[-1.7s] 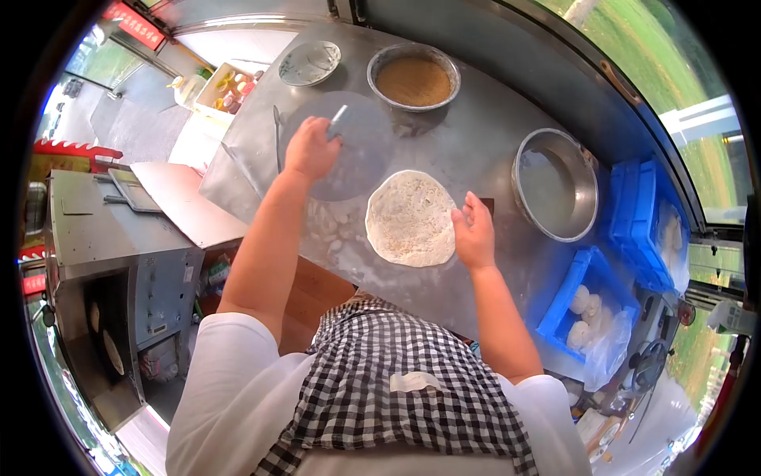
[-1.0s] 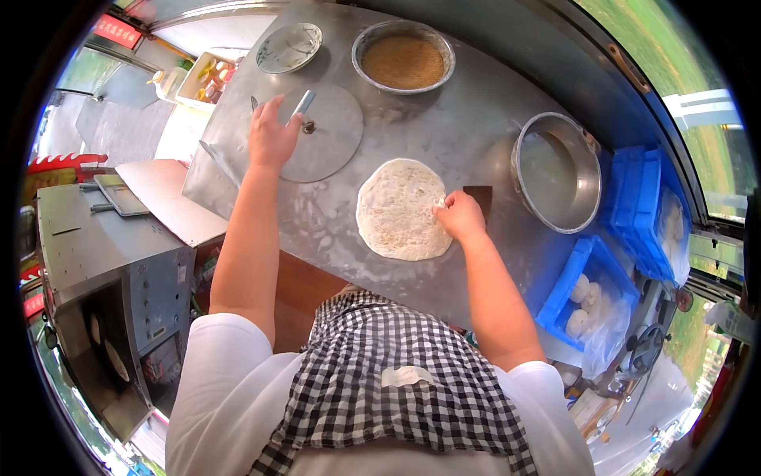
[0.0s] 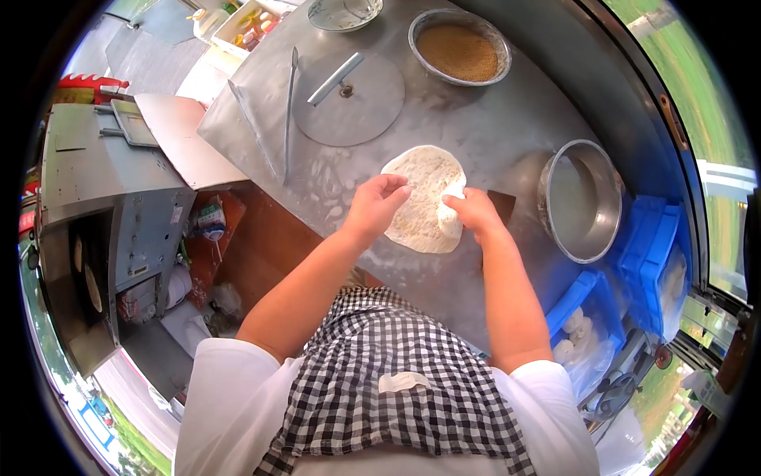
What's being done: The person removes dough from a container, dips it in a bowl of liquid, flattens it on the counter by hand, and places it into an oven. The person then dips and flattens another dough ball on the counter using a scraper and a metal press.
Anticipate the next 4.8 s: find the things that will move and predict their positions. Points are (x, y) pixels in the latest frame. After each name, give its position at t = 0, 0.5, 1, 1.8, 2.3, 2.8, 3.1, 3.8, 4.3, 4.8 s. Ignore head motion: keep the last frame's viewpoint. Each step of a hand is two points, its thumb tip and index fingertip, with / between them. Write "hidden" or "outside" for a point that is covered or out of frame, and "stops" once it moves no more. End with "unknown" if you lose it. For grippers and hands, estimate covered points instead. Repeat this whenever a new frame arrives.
flattened raw dough round: (424, 199) (359, 227) (224, 271) (93, 313) (82, 316) (80, 306) (78, 309) (79, 304) (76, 305) (99, 296)
left hand: (405, 187)/(404, 182) (360, 219)/(378, 204) (211, 253)/(216, 239) (80, 305)/(77, 302) (73, 314)/(73, 312) (74, 304)/(74, 303) (71, 303)/(70, 303) (71, 296)/(70, 295) (67, 298)/(65, 297) (95, 288)/(90, 283)
right hand: (443, 198)/(443, 197) (339, 278)/(353, 272) (218, 347)/(216, 329) (126, 286)/(126, 277) (103, 290)/(102, 286) (91, 294)/(89, 287) (88, 288)/(88, 281) (86, 283)/(87, 277) stops

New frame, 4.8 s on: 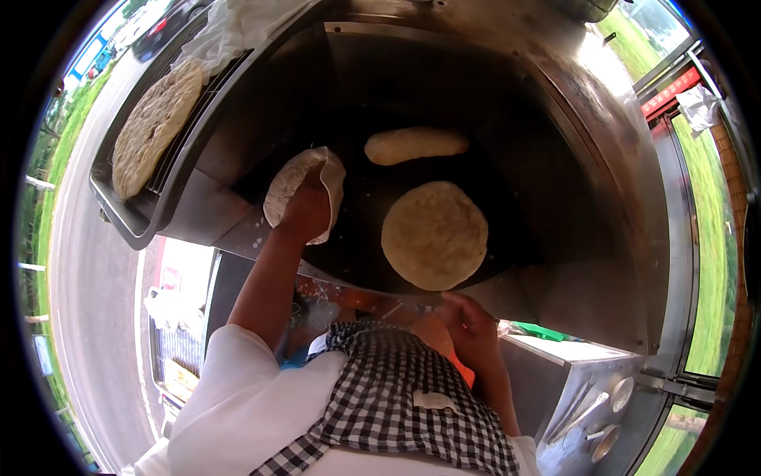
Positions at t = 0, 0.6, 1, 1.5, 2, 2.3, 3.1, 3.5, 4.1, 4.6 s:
flattened raw dough round: (303, 194) (323, 199) (332, 204) (336, 210) (343, 214) (347, 217) (356, 225) (368, 228) (379, 227) (390, 230)
left hand: (326, 193)/(328, 170) (351, 202)/(370, 182) (356, 214)/(360, 186) (368, 199)/(355, 163) (360, 277)/(356, 236) (368, 293)/(366, 250) (400, 253)/(402, 207) (407, 262)/(413, 215) (415, 281)/(433, 237) (408, 299)/(432, 257)
right hand: (444, 312)/(445, 295) (438, 311)/(441, 294) (437, 313)/(440, 296) (425, 318)/(429, 300) (424, 322)/(426, 306) (414, 322)/(415, 305) (407, 325)/(410, 307) (422, 327)/(423, 310) (418, 325)/(420, 308) (426, 327)/(428, 310)

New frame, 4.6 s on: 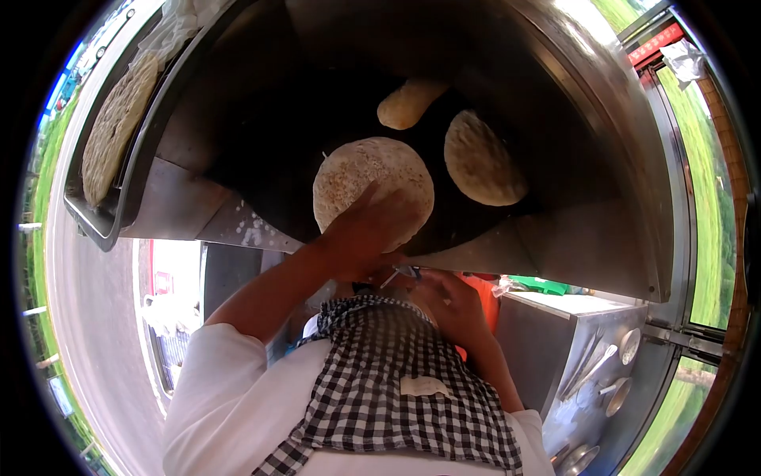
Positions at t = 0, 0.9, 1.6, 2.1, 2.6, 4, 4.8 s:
flattened raw dough round: (373, 192) (390, 195) (396, 197) (398, 197) (415, 191) (437, 190) (475, 191)
left hand: (401, 262)/(421, 215) (349, 238)/(348, 188) (356, 270)/(367, 223) (384, 283)/(395, 237) (414, 288)/(426, 245) (389, 211)/(375, 168) (406, 185)/(394, 156)
right hand: (424, 290)/(424, 271) (401, 267)/(415, 226) (407, 272)/(428, 231) (410, 273)/(434, 233) (429, 259)/(453, 224) (453, 249)/(475, 221) (459, 288)/(475, 266)

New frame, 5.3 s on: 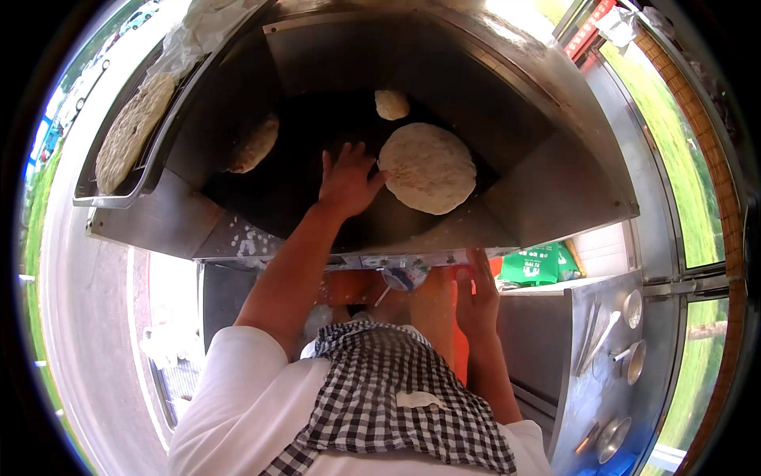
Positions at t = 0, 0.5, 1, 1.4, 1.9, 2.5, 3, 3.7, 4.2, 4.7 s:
browned round flatbread: (253, 144) (253, 144) (253, 144) (253, 144) (256, 155) (369, 191) (386, 190) (397, 202) (416, 211) (416, 211)
left hand: (388, 176)/(373, 153) (394, 178)/(377, 157) (404, 172)/(391, 151) (302, 181)/(293, 170) (293, 161)/(271, 152) (355, 206)/(348, 184) (378, 200)/(360, 180) (395, 237)/(391, 218) (417, 312)/(415, 293) (424, 347)/(426, 328)
right hand: (461, 272)/(470, 251) (498, 303)/(502, 286) (503, 316)/(504, 299) (466, 313)/(468, 296) (461, 327)/(464, 311) (462, 330)/(464, 317) (461, 338)/(464, 326) (494, 346)/(495, 333) (517, 354)/(516, 344) (506, 384)/(508, 374)

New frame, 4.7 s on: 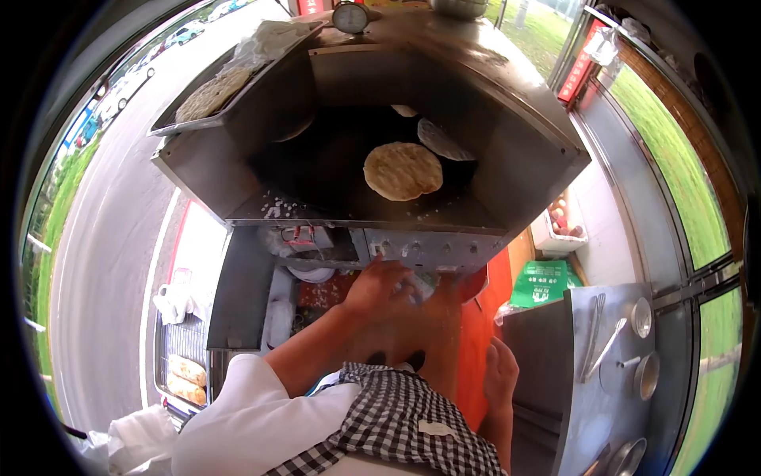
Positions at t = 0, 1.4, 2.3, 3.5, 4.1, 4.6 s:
scraper with wooden handle: (598, 462) (598, 462) (598, 462) (612, 462) (623, 473) outside
left hand: (406, 291)/(408, 273) (583, 422)/(591, 419) (598, 463)/(602, 462) (624, 445)/(628, 438) (632, 467)/(637, 460) (612, 467)/(614, 459)
right hand: (491, 348)/(494, 341) outside outside (608, 475)/(607, 475) outside outside

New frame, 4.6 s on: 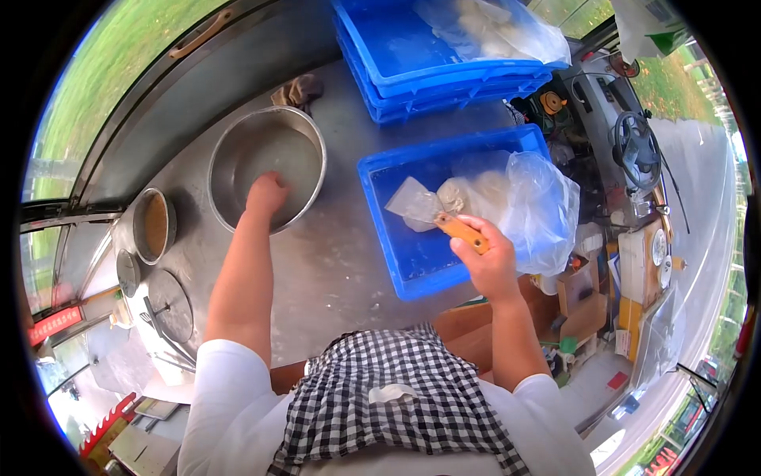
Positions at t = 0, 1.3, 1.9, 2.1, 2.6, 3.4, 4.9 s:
scraper with wooden handle: (436, 215) (464, 201) (457, 199) (452, 197) (468, 193) (441, 205) (291, 163)
white dough ball: (417, 219) (427, 207) (427, 207) (426, 207) (426, 208) (390, 197) (261, 191)
left hand: (287, 184)/(277, 178) (429, 231)/(438, 212) (429, 228)/(434, 212) (430, 226)/(433, 213) (425, 223)/(423, 208) (408, 214)/(381, 178) (257, 187)/(249, 178)
right hand: (455, 240)/(458, 219) (479, 209)/(482, 195) (468, 206)/(471, 194) (462, 204)/(465, 192) (481, 187)/(483, 184) (462, 203)/(461, 199) (288, 154)/(299, 151)

